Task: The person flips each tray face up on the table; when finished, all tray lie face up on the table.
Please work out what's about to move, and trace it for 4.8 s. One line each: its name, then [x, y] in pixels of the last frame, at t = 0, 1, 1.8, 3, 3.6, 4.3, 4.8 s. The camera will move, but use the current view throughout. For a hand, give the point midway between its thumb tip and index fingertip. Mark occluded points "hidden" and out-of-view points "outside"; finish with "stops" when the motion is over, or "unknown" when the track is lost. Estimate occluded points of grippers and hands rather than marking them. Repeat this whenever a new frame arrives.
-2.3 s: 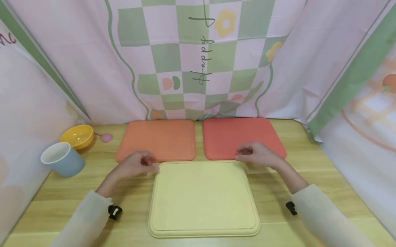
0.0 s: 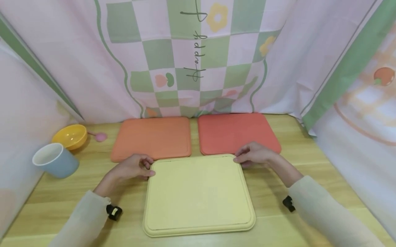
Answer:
yellow tray: [198, 193] [200, 175] [204, 159] [203, 141] [206, 138] [207, 137] [206, 132]
left hand: [163, 169] [164, 147] [170, 126] [169, 118] [172, 116] [173, 114] [175, 106]
right hand: [243, 159] [245, 139] [249, 128] [218, 131] [200, 150] [191, 163] [193, 153]

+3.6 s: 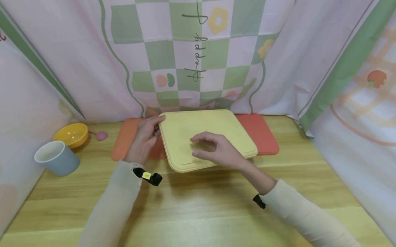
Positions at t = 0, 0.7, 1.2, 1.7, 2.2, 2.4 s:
yellow tray: [206, 137] [206, 136] [206, 131] [209, 127] [199, 113] [203, 103]
left hand: [173, 116] [174, 114] [176, 106] [181, 99] [183, 91] [184, 91]
right hand: [200, 148] [191, 161] [194, 152] [202, 141] [214, 122] [223, 108]

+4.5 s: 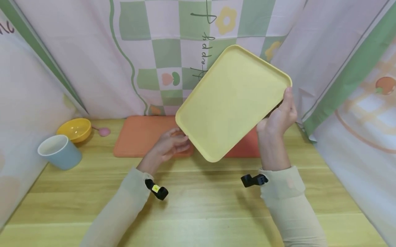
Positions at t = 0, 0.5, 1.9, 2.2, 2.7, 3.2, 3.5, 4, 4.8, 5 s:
yellow tray: [231, 102] [232, 102] [219, 118] [217, 126] [210, 138] [207, 147] [204, 152] [202, 158] [200, 170] [199, 174]
left hand: [195, 133] [197, 130] [180, 128] [178, 129] [172, 131] [169, 134] [168, 137] [167, 138] [167, 147] [166, 149]
right hand: [292, 86] [292, 92] [272, 99] [268, 104] [258, 120] [254, 126] [251, 130] [248, 135] [247, 146] [247, 148]

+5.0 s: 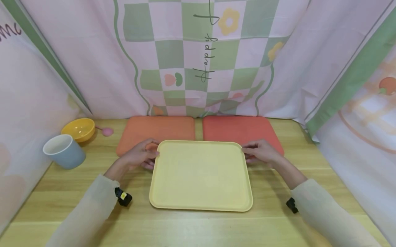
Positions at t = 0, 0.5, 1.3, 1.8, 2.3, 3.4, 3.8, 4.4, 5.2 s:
yellow tray: [201, 174] [202, 177] [201, 184] [200, 189] stops
left hand: [168, 149] [168, 153] [166, 159] [166, 162] [165, 160] [187, 141] [194, 137] [202, 132] [210, 129]
right hand: [249, 149] [248, 151] [248, 158] [247, 162] [247, 158] [255, 141] [258, 137] [263, 131] [273, 130]

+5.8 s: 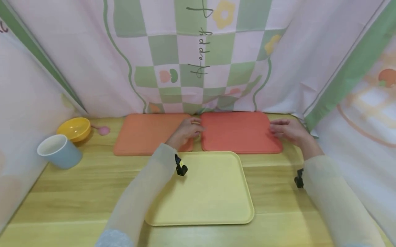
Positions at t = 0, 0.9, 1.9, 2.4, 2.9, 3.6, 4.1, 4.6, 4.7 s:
left hand: [212, 125] [215, 125] [215, 127] [214, 127] [212, 124] [210, 122] [209, 120] stops
right hand: [276, 125] [280, 125] [281, 125] [280, 122] stops

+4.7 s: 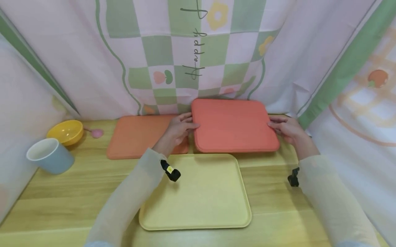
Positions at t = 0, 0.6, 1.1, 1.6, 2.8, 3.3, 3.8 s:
right hand: [274, 120] [273, 121] [270, 121] [269, 116] [230, 125] [217, 132] unknown

